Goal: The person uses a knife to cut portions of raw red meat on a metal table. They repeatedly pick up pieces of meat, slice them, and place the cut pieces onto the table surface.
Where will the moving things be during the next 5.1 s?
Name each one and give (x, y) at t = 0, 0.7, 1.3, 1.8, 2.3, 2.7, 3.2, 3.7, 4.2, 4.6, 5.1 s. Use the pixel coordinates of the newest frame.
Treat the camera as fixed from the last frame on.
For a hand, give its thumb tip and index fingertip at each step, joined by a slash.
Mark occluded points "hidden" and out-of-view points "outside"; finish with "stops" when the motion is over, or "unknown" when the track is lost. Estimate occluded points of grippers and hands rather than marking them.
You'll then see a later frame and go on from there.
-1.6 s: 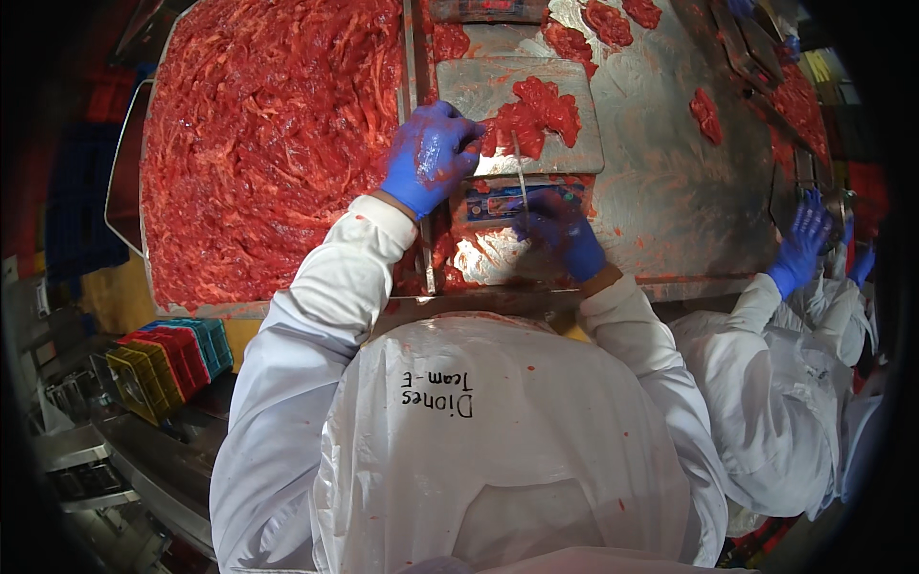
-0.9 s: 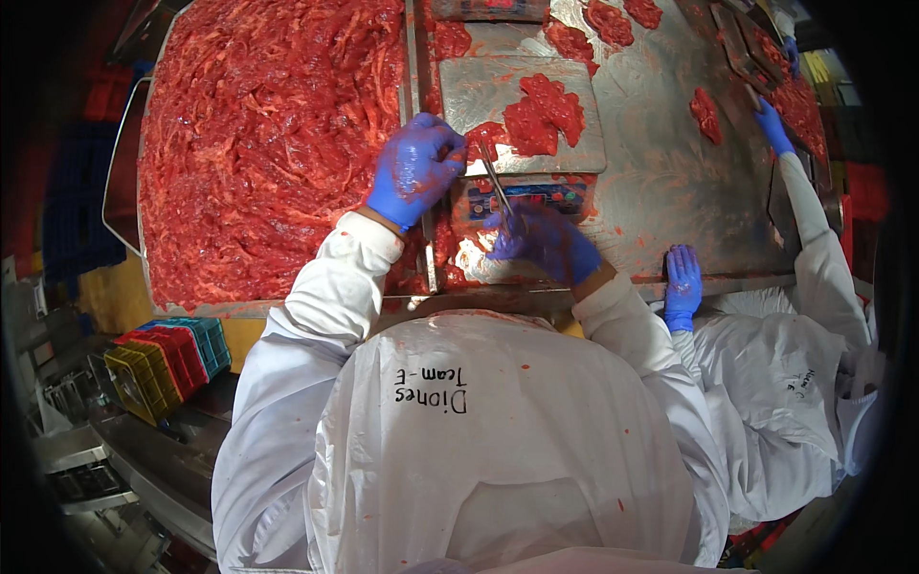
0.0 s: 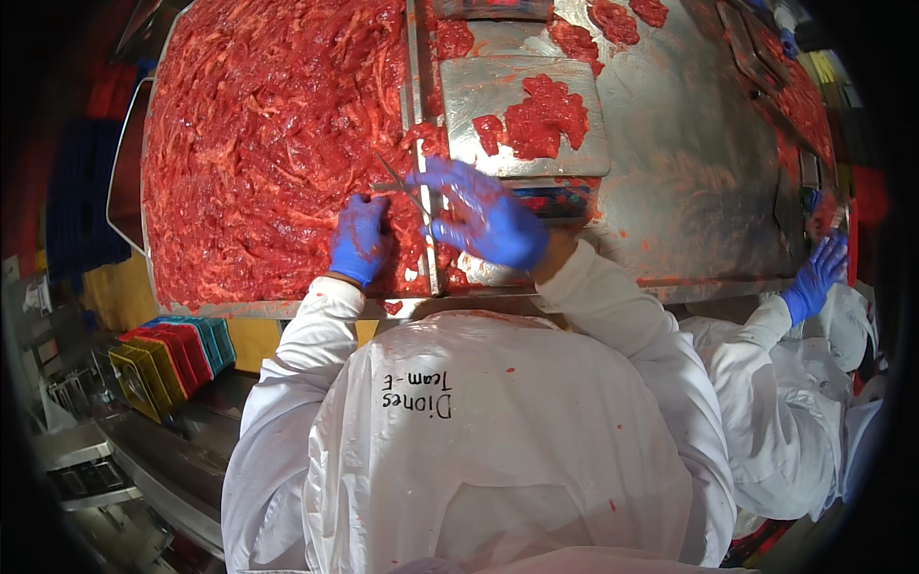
metal scissors: (408, 191) (586, 247) (574, 251) (620, 219) (630, 127) (658, 131) (526, 166) (603, 145) (533, 185) (514, 174) (498, 155)
stringy red meat portion: hidden hidden (558, 67) (523, 112) (518, 114) (529, 119) (529, 119) (529, 119) (534, 119) (532, 117) (528, 115)
left hand: (383, 227)/(385, 201) (367, 183)/(368, 153) (532, 106)/(547, 69) (433, 165)/(436, 150) (436, 144)/(435, 132) (432, 135)/(418, 104) (415, 158)/(411, 137) (432, 100)/(433, 83) (483, 163)/(483, 146) (478, 176)/(478, 173) (453, 190)/(456, 185)
right hand: (440, 212)/(436, 176) (564, 269)/(585, 239) (561, 266)/(582, 235) (591, 230)/(607, 210) (608, 154)/(615, 140) (626, 165)/(630, 146) (532, 201)/(526, 196) (602, 172)/(567, 155) (546, 215)/(522, 213) (531, 202)/(504, 200) (510, 180)/(491, 182)

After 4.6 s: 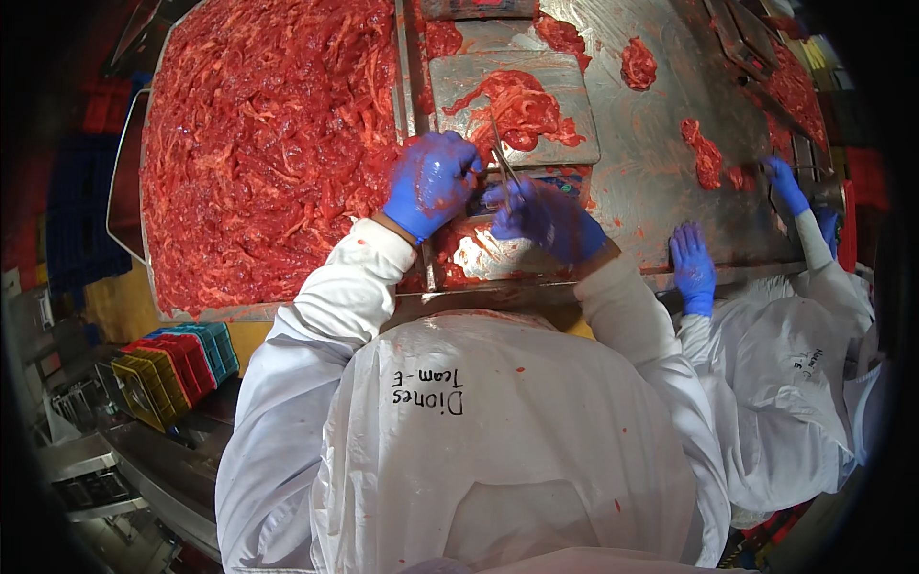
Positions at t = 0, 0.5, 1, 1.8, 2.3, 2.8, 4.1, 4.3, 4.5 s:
metal scissors: (504, 166) (488, 149) (592, 199) (436, 135) (599, 203) (555, 248) (548, 238) (549, 237) (553, 230)
stringy red meat portion: (520, 110) (517, 110) (662, 131) stops
red meat portion: hidden hidden hidden hidden (298, 213) (385, 164) (535, 117) stops
small fatty meat piece: hidden hidden hidden hidden hidden hidden hidden (442, 187) (490, 152)
left hand: (470, 170)/(469, 168) (446, 185)/(449, 179) (352, 172)/(349, 158) (393, 158)/(389, 135) (305, 210)/(284, 204) (386, 186)/(382, 167) (431, 166)/(435, 153) (434, 183)/(437, 176) (489, 157)/(487, 151)
right hand: (522, 193)/(496, 192) (501, 172)/(482, 175) (576, 225)/(564, 210) (441, 161)/(447, 110) (571, 223)/(592, 190) (545, 265)/(561, 225) (542, 259)/(558, 227) stops

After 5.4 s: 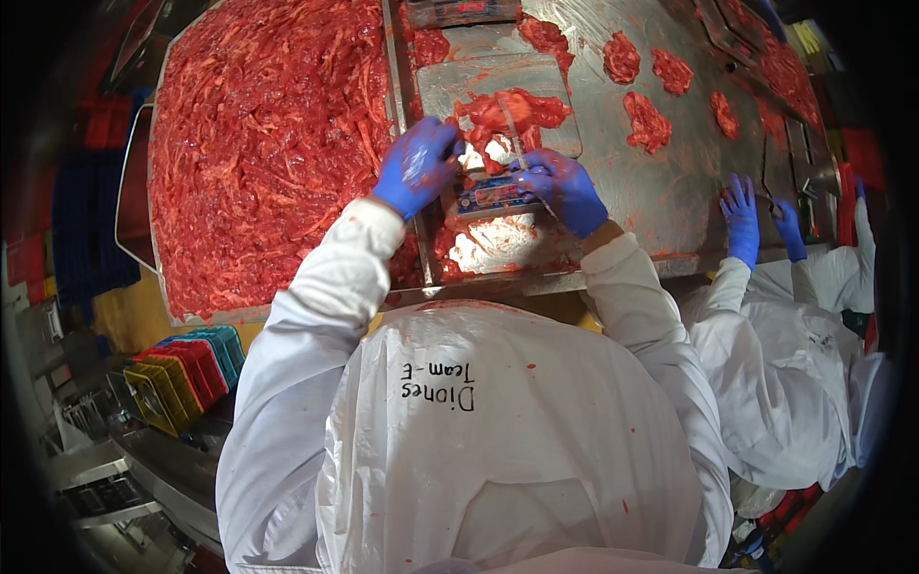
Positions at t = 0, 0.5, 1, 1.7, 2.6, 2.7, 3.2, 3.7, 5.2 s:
metal scissors: (517, 148) (548, 156) (496, 162) (517, 241) (561, 224) (566, 222) (588, 214) (553, 239) (488, 193)
red meat portion: (514, 116) (509, 117) (515, 116) (514, 118) (612, 156) (637, 170) (624, 195) stops
red meat portion: hidden hidden hidden hidden hidden hidden (392, 246) (415, 244) (489, 121)
left hand: (439, 157)/(441, 142) (473, 163)/(460, 150) (460, 174)/(459, 161) (349, 213)/(343, 199) (581, 201)/(590, 141) (548, 172)/(550, 120) (406, 267)/(391, 228) (414, 242)/(433, 230) (418, 150)/(419, 123)
right hand: (518, 182)/(515, 175) (556, 187)/(541, 183) (513, 190)/(496, 194) (525, 268)/(517, 255) (642, 152)/(612, 138) (665, 167)/(636, 147) (570, 231)/(590, 204) (542, 255)/(561, 218) (503, 220)/(502, 209)

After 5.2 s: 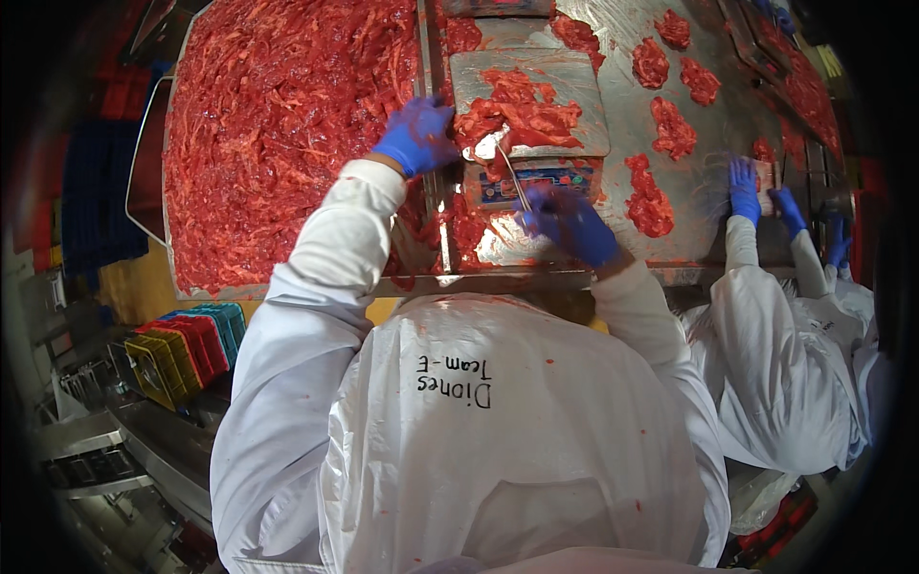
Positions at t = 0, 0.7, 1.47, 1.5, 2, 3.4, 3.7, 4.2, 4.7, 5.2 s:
metal scissors: (515, 184) (543, 144) (501, 198) (496, 213) (574, 222) (606, 183) (585, 109) (657, 142) (615, 213) (565, 250)
red meat portion: (521, 113) (525, 104) (530, 111) (530, 111) (530, 111) (530, 111) (550, 116) (623, 149) (633, 188) (633, 188)
thin red meat strip: (474, 126) (479, 119) (450, 177) (434, 181) (411, 204) hidden hidden hidden hidden hidden
red meat portion: hidden hidden hidden hidden hidden hidden hidden hidden (309, 131) (426, 211)
left hand: (448, 135)/(451, 108) (449, 138)/(448, 132) (418, 204)/(416, 197) (403, 204)/(400, 195) (407, 191)/(405, 190) (408, 143)/(407, 112) (536, 141)/(536, 81) (604, 192)/(610, 127) (347, 137)/(318, 122) (425, 217)/(428, 211)
right hand: (529, 213)/(528, 202) (566, 176)/(565, 165) (515, 230)/(511, 224) (516, 243)/(511, 235) (564, 256)/(557, 240) (582, 211)/(579, 198) (562, 130)/(562, 115) (650, 143)/(627, 131) (588, 237)/(603, 207) (553, 268)/(570, 235)

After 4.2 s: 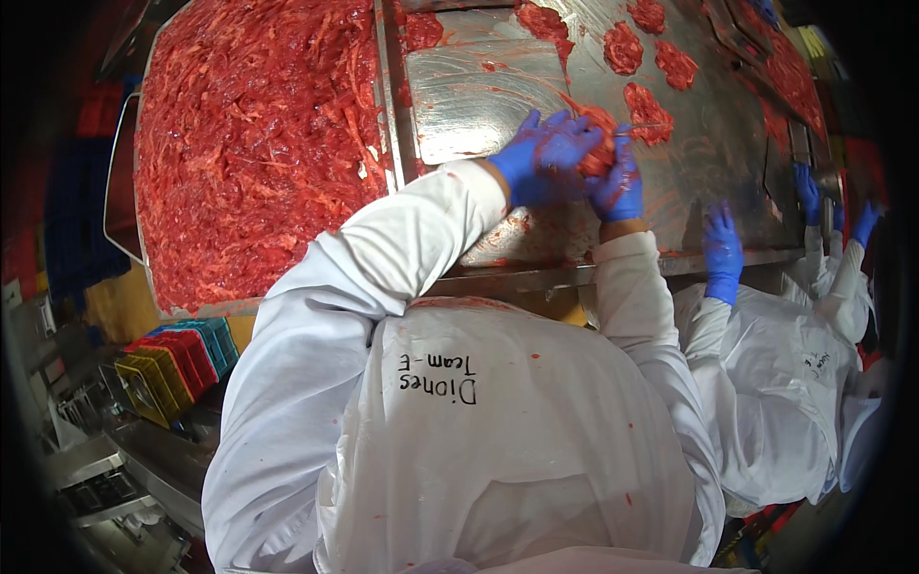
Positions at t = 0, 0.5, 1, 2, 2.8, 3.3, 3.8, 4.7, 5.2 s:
metal scissors: (632, 131) (589, 207) (538, 247) (487, 175) (530, 122) (458, 79) (528, 230) (535, 241) (530, 240)
red meat portion: (595, 141) (592, 179) stops
red meat portion: hidden (268, 143) (393, 218) (490, 103) (507, 90) (525, 85) (614, 100) stops
stringy red meat portion: hidden hidden hidden hidden hidden hidden (254, 264) (391, 113) (477, 107)
left hand: (576, 187)/(580, 117) (309, 145)/(280, 131) (390, 222)/(393, 215) (412, 181)/(409, 173) (437, 149)/(443, 133) (366, 158)/(365, 138) (262, 246)/(256, 251) (416, 126)/(425, 113) (415, 102)/(408, 76)
right hand: (624, 132)/(600, 121) (561, 233)/(576, 201) (527, 266)/(544, 231) (493, 210)/(495, 199) (518, 156)/(512, 137) (454, 112)/(465, 70) (524, 247)/(529, 219) (529, 257)/(538, 225) (528, 254)/(537, 225)

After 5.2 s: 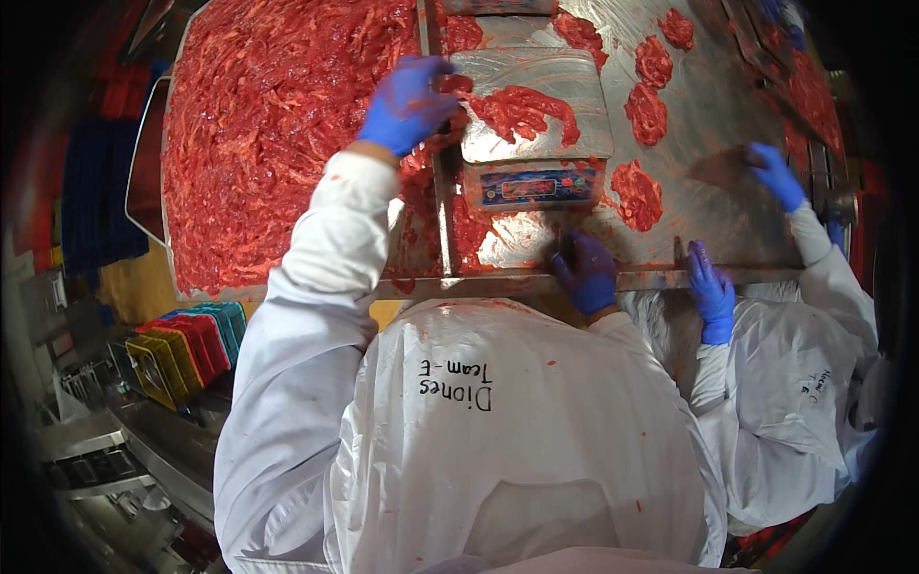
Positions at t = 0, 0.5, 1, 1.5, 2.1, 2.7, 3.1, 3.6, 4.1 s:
metal scissors: (559, 244) (563, 240) (559, 240) (560, 235) (542, 157) (514, 165) (509, 166) (501, 156) (552, 204)
fatty red meat strip: hidden hidden (454, 152) (504, 128) (491, 125) (498, 121) (499, 123) (482, 140) hidden
left hand: (458, 103)/(450, 77) (477, 163)/(490, 135) (456, 162)/(450, 144) (441, 106)/(432, 84) (453, 156)/(450, 142) (481, 146)/(478, 139) (481, 167)/(478, 159) (459, 190)/(452, 184) (376, 159)/(359, 132)
right hand: (556, 257)/(566, 230) (556, 258)/(570, 229) (553, 258)/(566, 229) (556, 257)/(567, 230) (541, 184)/(530, 182) (532, 185)/(508, 187) (519, 191)/(503, 189) (502, 179)/(491, 178) (559, 223)/(556, 214)

